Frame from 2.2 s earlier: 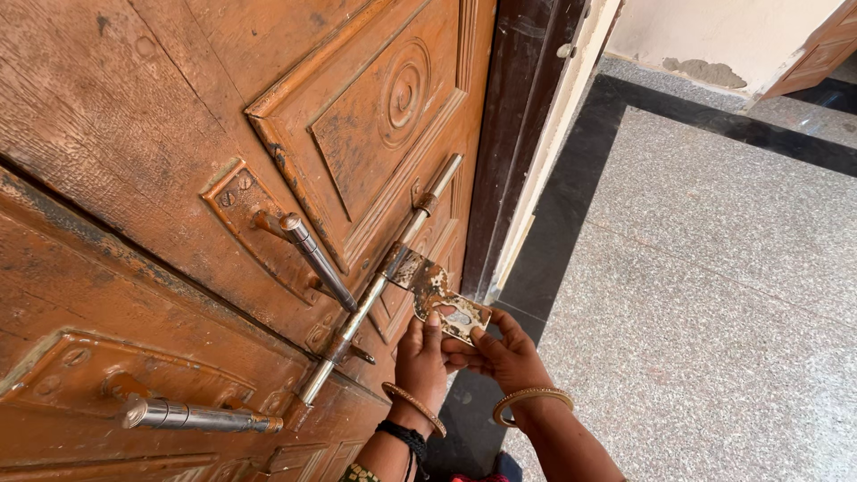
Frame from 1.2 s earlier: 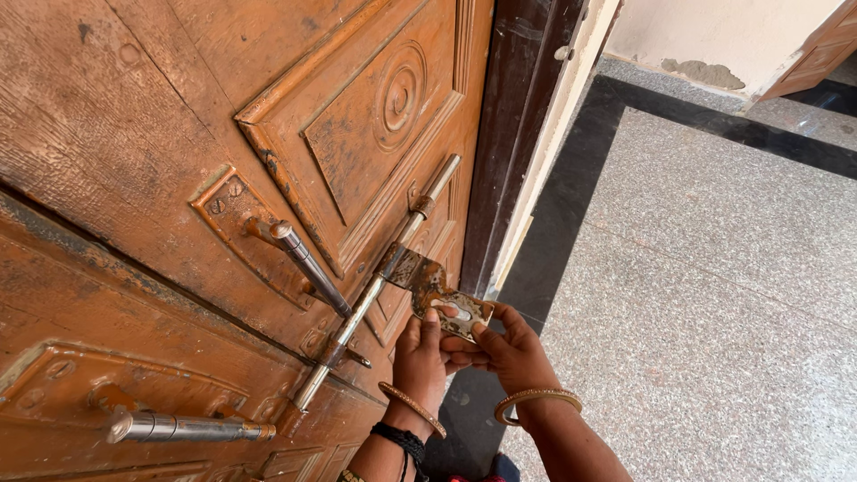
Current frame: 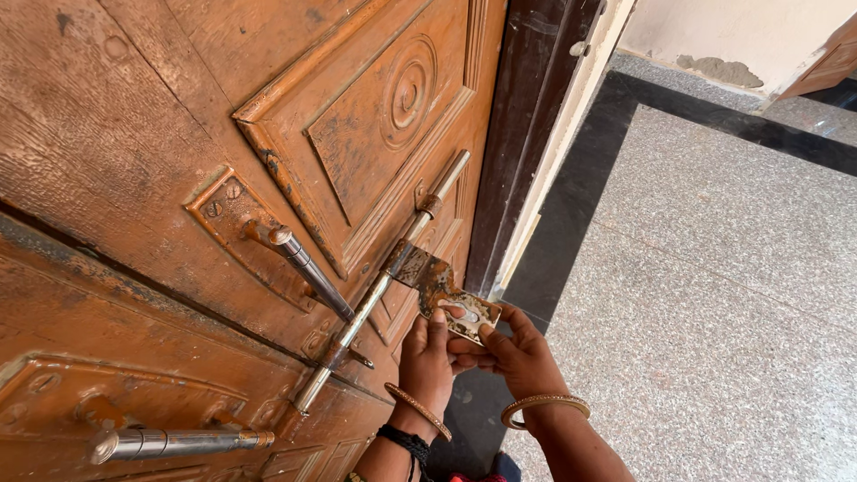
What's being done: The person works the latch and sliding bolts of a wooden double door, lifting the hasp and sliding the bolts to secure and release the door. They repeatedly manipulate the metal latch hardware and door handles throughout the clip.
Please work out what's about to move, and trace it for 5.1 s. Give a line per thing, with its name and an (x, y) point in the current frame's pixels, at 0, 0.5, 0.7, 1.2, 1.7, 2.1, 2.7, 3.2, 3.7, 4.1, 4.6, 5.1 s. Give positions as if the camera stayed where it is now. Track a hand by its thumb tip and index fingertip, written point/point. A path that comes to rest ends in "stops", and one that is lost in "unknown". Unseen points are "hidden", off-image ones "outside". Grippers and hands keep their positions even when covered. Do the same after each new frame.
metal sliding bolt with hasp: (404, 262) (407, 265) (406, 265) (419, 247) (425, 238) (423, 241) (417, 242) (411, 244) stops
left hand: (435, 311)/(460, 317) (432, 317)/(445, 322) (431, 316)/(442, 323) (444, 293)/(468, 300) (449, 292)/(469, 297) (437, 322)/(443, 308) (420, 334)/(420, 314) (410, 354)/(409, 334) (435, 422)/(421, 370) (444, 408)/(427, 349) (429, 377)/(418, 321) (400, 357)/(390, 299)
right hand: (485, 324)/(481, 312) (461, 329)/(461, 319) (461, 330)/(464, 319) (493, 307)/(487, 296) (481, 306)/(477, 298) (463, 305)/(459, 301) (440, 308)/(449, 277) (414, 326)/(413, 275) (468, 374)/(460, 333) (462, 350)/(456, 312) (425, 291)/(447, 244) (397, 296)/(428, 242)

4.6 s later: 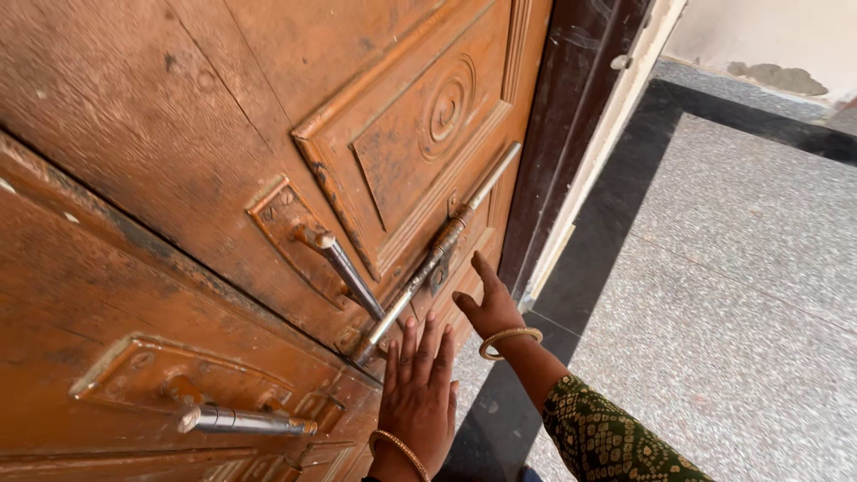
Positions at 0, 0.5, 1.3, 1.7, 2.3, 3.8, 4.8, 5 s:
metal sliding bolt with hasp: (441, 252) (441, 252) (449, 244) (447, 242) (447, 233) (436, 234) (427, 250) (428, 246)
left hand: (455, 379)/(447, 324) (428, 357)/(420, 300) (359, 284)/(384, 206) (359, 265)/(382, 213) (356, 241)/(355, 249) (342, 242)/(339, 242) (347, 244)/(339, 242) (351, 237)/(344, 236)
right hand: (455, 295)/(478, 249) (427, 298)/(459, 247) (443, 276)/(468, 247) (442, 274)/(468, 252) (445, 269)/(470, 242) (433, 269)/(464, 238) (426, 280)/(456, 249) (425, 279)/(458, 249)

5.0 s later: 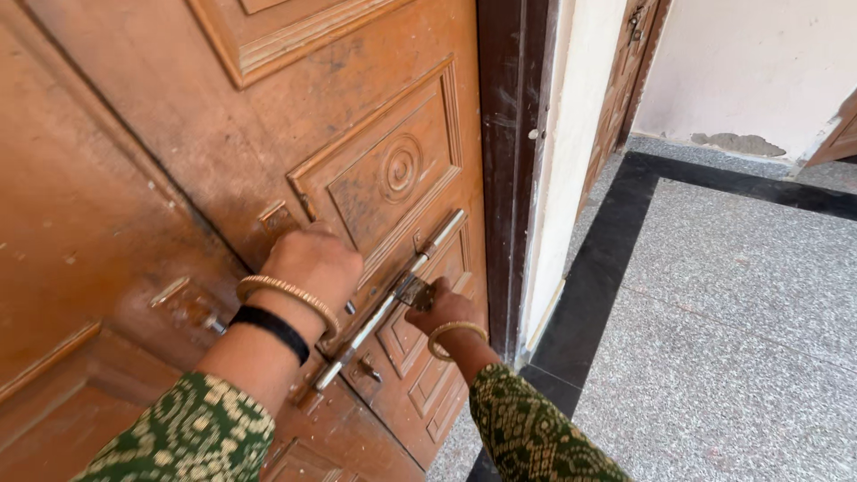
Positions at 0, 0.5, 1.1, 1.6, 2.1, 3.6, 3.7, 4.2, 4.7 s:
metal sliding bolt with hasp: (408, 288) (404, 290) (405, 294) (410, 292) (412, 301) (412, 301) (411, 302) (405, 306) (407, 309)
left hand: (334, 270)/(331, 271) (334, 278)/(328, 277) (345, 274)/(338, 282) (429, 387)/(437, 359) (412, 346)/(422, 343) (427, 302)/(434, 292) (423, 299)/(433, 295) (418, 316)/(430, 299) (415, 312)/(431, 308)
right hand: (407, 316)/(436, 291) (404, 315)/(434, 289) (406, 318)/(434, 299) (414, 307)/(439, 304) (430, 289)/(435, 307) (454, 327)/(466, 319) (457, 329)/(472, 333) (458, 328)/(471, 340) (457, 335)/(463, 336)

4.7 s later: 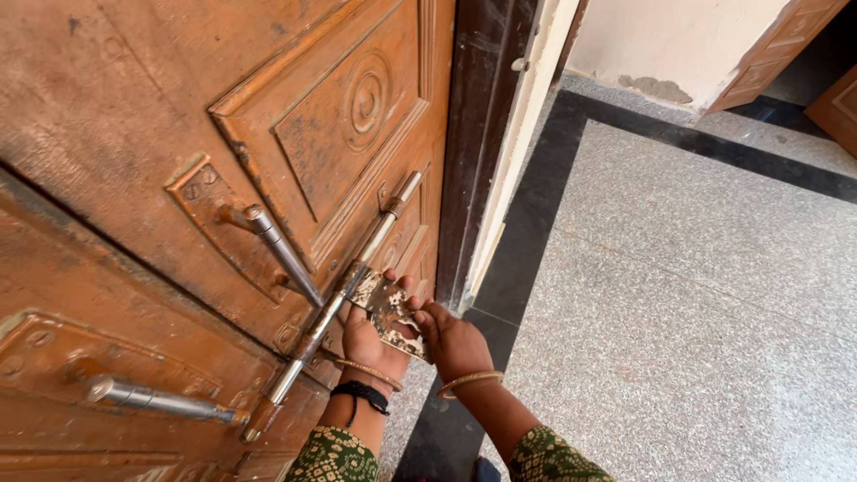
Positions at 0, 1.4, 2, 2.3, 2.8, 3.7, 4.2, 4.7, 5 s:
metal sliding bolt with hasp: (359, 284) (354, 290) (353, 293) (353, 294) (349, 292) (351, 297) (346, 297) (345, 300) (343, 305)
left hand: (368, 286)/(388, 281) (372, 301)/(394, 282) (377, 309)/(394, 284) (372, 304)/(394, 285) (371, 309)/(390, 283) (365, 310)/(391, 290) (366, 317)/(388, 289) (360, 312)/(386, 287) (356, 316)/(382, 294)
right hand: (420, 311)/(424, 309) (421, 321)/(423, 324) (415, 319)/(415, 309) (417, 326)/(416, 329) (419, 321)/(426, 317) (418, 328)/(420, 331) (420, 327)/(426, 331) (418, 326)/(429, 325) (416, 333)/(422, 328)

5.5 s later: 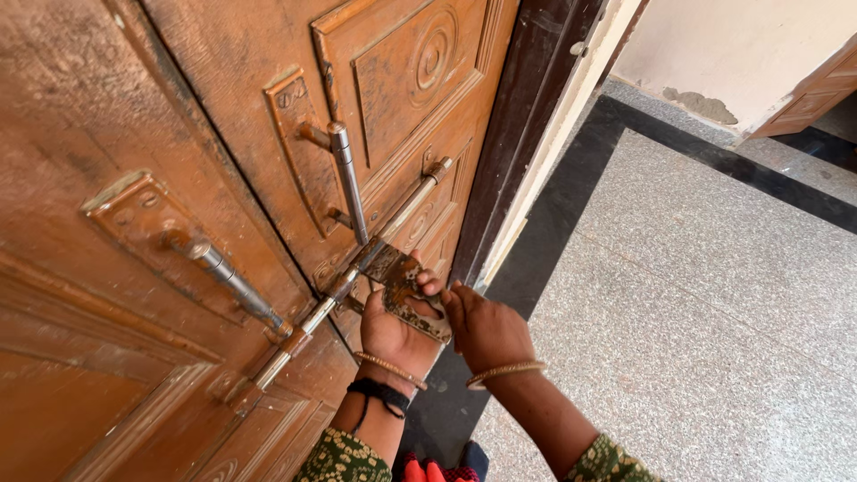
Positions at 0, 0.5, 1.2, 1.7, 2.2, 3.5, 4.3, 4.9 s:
metal sliding bolt with hasp: (375, 258) (380, 262) (378, 259) (372, 262) (375, 255) (369, 262) (371, 278) (370, 273)
left hand: (393, 276)/(418, 252) (392, 275)/(422, 261) (391, 279)/(421, 257) (384, 278)/(413, 260) (391, 277)/(419, 257) (386, 283)/(412, 262) (361, 321)/(399, 319) (381, 348)/(387, 346)
right hand: (451, 293)/(456, 302) (446, 305)/(450, 302) (446, 297)/(451, 296) (460, 357)/(454, 295) (444, 299)/(450, 308) (440, 303)/(448, 310) (423, 322)/(422, 337) (408, 318)/(404, 313)

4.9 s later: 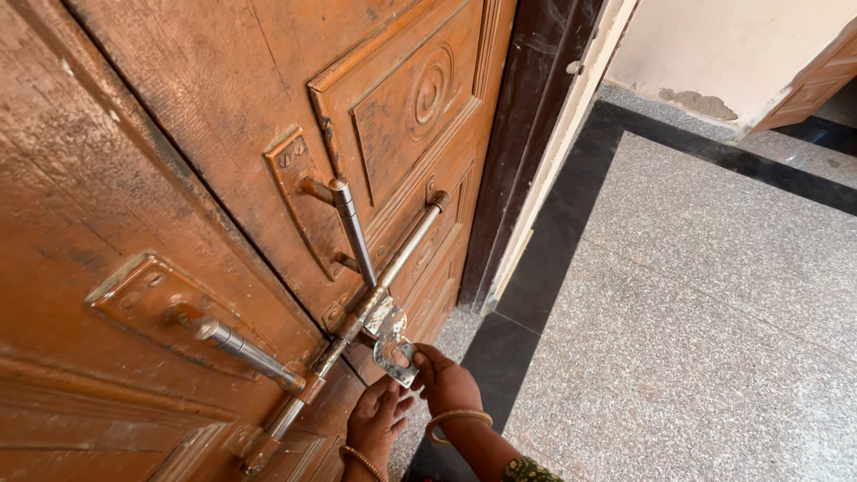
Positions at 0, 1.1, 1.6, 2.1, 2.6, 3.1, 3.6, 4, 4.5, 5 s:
metal sliding bolt with hasp: (375, 309) (366, 323) (368, 333) (366, 332) (364, 333) (373, 324) (381, 316) stops
left hand: (391, 385)/(397, 382) (383, 395)/(387, 377) (383, 410)/(377, 370) (372, 399)/(361, 387) (374, 401)/(361, 377) (388, 398)/(389, 397) (406, 387)/(427, 402) (388, 361)/(420, 356) (408, 347)/(439, 331) (410, 338)/(442, 332)
right hand: (416, 355)/(412, 348) (405, 371)/(391, 341) (395, 367)/(383, 336) (393, 362)/(393, 323) (395, 351)/(382, 324) (413, 362)/(399, 349) (440, 352)/(442, 359) (466, 350)/(438, 363) (452, 358)/(433, 370) (448, 364)/(425, 363)

